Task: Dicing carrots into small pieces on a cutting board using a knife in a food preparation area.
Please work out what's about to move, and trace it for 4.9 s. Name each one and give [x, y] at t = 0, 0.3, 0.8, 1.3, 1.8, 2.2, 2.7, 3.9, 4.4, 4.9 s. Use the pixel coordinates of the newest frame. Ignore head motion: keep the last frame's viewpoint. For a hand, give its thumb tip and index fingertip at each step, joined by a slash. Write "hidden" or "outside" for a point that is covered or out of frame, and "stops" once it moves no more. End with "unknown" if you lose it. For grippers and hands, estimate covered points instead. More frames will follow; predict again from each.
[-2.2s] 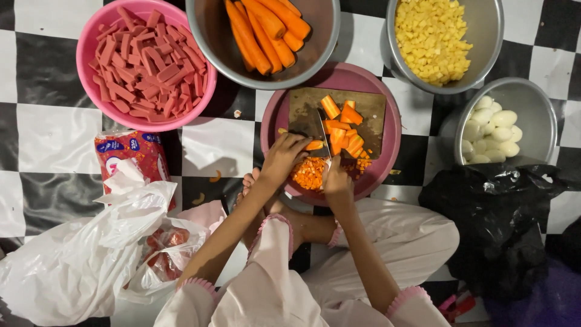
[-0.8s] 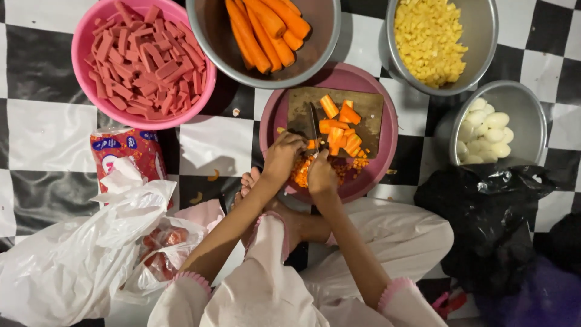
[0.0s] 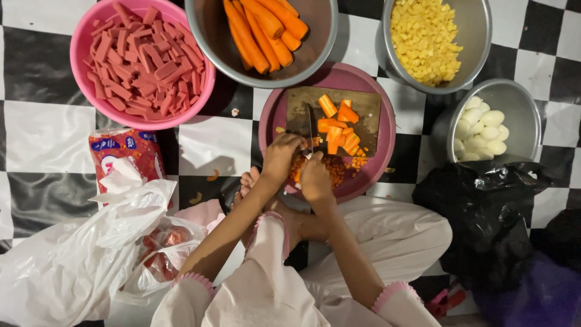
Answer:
kitchen knife with white handle: [310, 141] [311, 138] [310, 139] [309, 140] [306, 139] [303, 141] [302, 139] [353, 183] [333, 170] [334, 180]
small pale carrot scrap: [280, 130] [280, 130] [280, 130] [280, 130] [280, 130] [280, 130] [280, 130] [280, 130] [286, 134] [294, 139]
left hand: [300, 144]/[299, 150] [302, 148]/[300, 148] [298, 148]/[296, 147] [300, 146]/[294, 148] [297, 149]/[294, 145] [292, 149]/[293, 143] [290, 151]/[291, 143] [323, 186]/[325, 182] [272, 130]/[277, 128] [291, 141]/[300, 135]
right hand: [310, 166]/[319, 158] [309, 162]/[321, 155] [309, 164]/[319, 157] [311, 163]/[319, 157] [308, 162]/[319, 154] [300, 164]/[307, 160] [301, 161]/[310, 158] [343, 203]/[352, 195] [333, 195]/[342, 185] [338, 200]/[346, 189]

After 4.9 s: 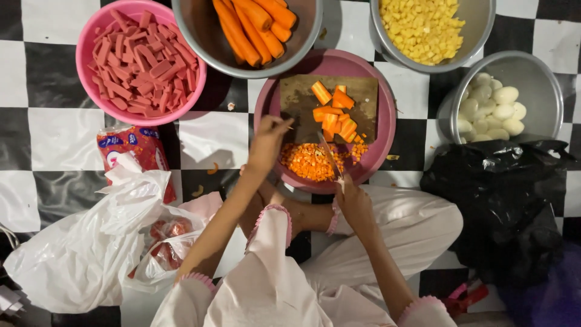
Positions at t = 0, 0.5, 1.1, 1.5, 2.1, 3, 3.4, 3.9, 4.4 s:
kitchen knife with white handle: [334, 166] [320, 144] [316, 131] [313, 138] [321, 138] [342, 159] [361, 171] stops
thick orange carrot chunk: [329, 125] [329, 125] [329, 125] [329, 125] [329, 125] [329, 125] [329, 125] [331, 131] [305, 133]
small pale carrot scrap: [289, 126] [299, 134] [303, 128] [303, 131] [310, 134] hidden hidden hidden hidden
left hand: [285, 129]/[293, 121] [298, 134]/[297, 134] [296, 129]/[294, 126] [299, 129]/[293, 130] [303, 135]/[306, 125] [318, 144]/[321, 127] [335, 158]/[341, 144] [336, 142]/[337, 128] [307, 128]/[305, 125]
right hand: [339, 186]/[347, 174] [319, 165]/[327, 155] [319, 154]/[325, 145] [316, 160]/[323, 151] [320, 161]/[330, 151] [338, 182]/[345, 175] [351, 193]/[360, 186] [353, 188]/[361, 185] [349, 190]/[357, 188]

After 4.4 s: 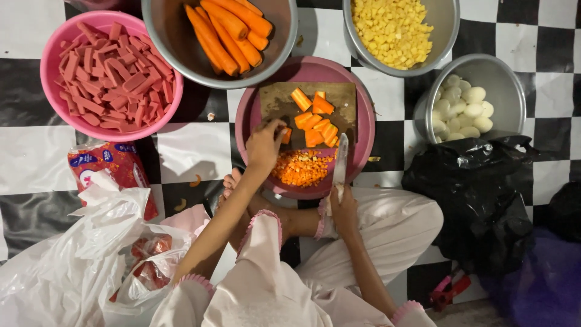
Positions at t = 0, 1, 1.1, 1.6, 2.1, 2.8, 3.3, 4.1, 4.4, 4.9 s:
kitchen knife with white handle: [340, 169] [296, 132] [295, 132] [293, 130] [290, 130] [288, 136] [313, 141] [293, 132] [293, 130] [289, 128]
left hand: [287, 129]/[284, 127] [278, 141]/[277, 141] [277, 139]/[277, 139] [279, 139]/[277, 141] [276, 140]/[277, 141] [280, 139]/[278, 139] [288, 136]/[292, 130] [281, 141]/[284, 136] stops
right hand: [331, 189]/[339, 187] [302, 156]/[306, 149] [301, 158]/[305, 152] [297, 154]/[303, 147] [291, 154]/[298, 148] [288, 158]/[299, 149] [313, 166]/[315, 162] [296, 158]/[305, 146] [296, 154]/[305, 145] [293, 153]/[300, 146]

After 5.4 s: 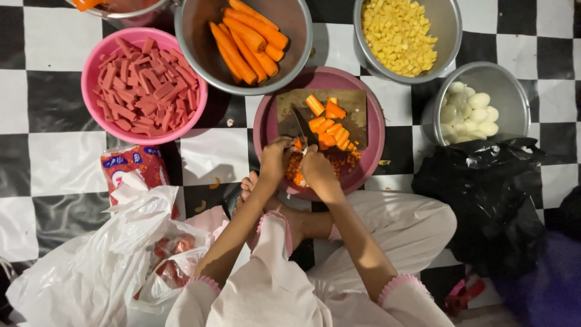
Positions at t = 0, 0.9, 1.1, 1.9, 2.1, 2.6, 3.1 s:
kitchen knife with white handle: [304, 136] [309, 141] [331, 157] [358, 172] [354, 172] [314, 144] [306, 140]
carrot chunk with pale core: [315, 104] [315, 104] [315, 104] [316, 106] [311, 111] [299, 148] [301, 146]
left hand: [297, 148]/[295, 144] [299, 144]/[296, 139] [306, 139]/[306, 123] [313, 109]/[308, 93] [314, 114]/[313, 103] [303, 150]/[301, 147] [302, 147]/[298, 150]
right hand: [308, 157]/[314, 154] [308, 164]/[318, 153] [323, 180]/[339, 169] [350, 191]/[358, 185] [345, 191]/[353, 185] [314, 169]/[320, 158] [308, 164]/[314, 152]

